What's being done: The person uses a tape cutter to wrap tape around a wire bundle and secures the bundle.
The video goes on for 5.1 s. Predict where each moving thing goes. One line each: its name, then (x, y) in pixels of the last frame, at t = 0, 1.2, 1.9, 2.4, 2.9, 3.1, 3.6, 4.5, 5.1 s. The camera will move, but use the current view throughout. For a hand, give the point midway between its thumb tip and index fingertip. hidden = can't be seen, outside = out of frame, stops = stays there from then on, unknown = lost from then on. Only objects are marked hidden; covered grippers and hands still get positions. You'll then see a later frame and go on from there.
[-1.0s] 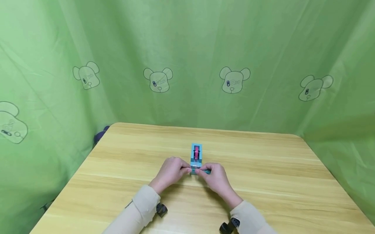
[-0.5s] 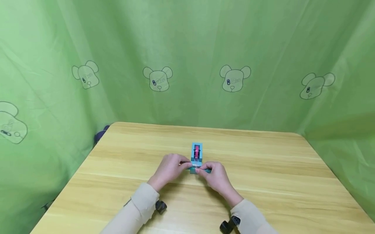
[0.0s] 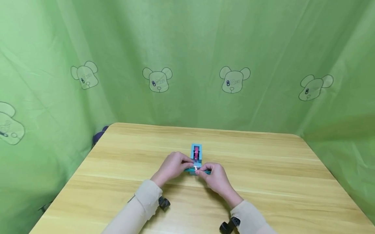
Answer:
left hand: (203, 164) (203, 163) (203, 164) (203, 163) (204, 165) (204, 167) (207, 168) (210, 166) (211, 168)
right hand: (207, 172) (208, 172) (207, 173) (207, 172) (209, 170) (209, 169) (209, 168) (212, 166) (214, 166)

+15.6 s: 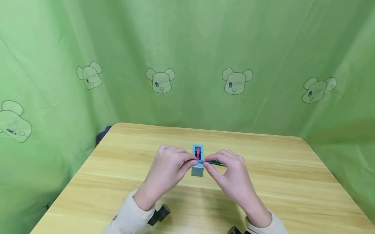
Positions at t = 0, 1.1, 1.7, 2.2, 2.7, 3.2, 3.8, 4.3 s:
teal wire bundle: (199, 161) (201, 164) (201, 166) (201, 168) (200, 177) (198, 182) (196, 193) (194, 201)
left hand: (206, 161) (201, 164) (199, 165) (198, 168) (196, 175) (195, 180) (193, 191) (191, 198)
right hand: (213, 162) (219, 164) (222, 166) (224, 170) (223, 178) (222, 183) (219, 194) (216, 202)

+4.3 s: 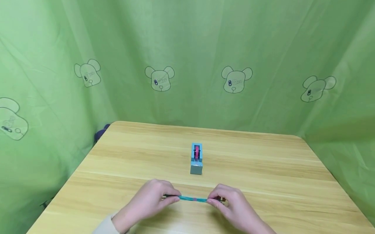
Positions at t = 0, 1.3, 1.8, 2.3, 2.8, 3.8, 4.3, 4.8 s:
teal wire bundle: (193, 199) (191, 213) (191, 215) stops
left hand: (190, 197) (187, 211) (188, 213) (187, 213) (185, 214) (188, 211) (190, 206) (194, 196)
right hand: (216, 200) (212, 213) (212, 216) (213, 216) (212, 217) (212, 216) (212, 209) (211, 203)

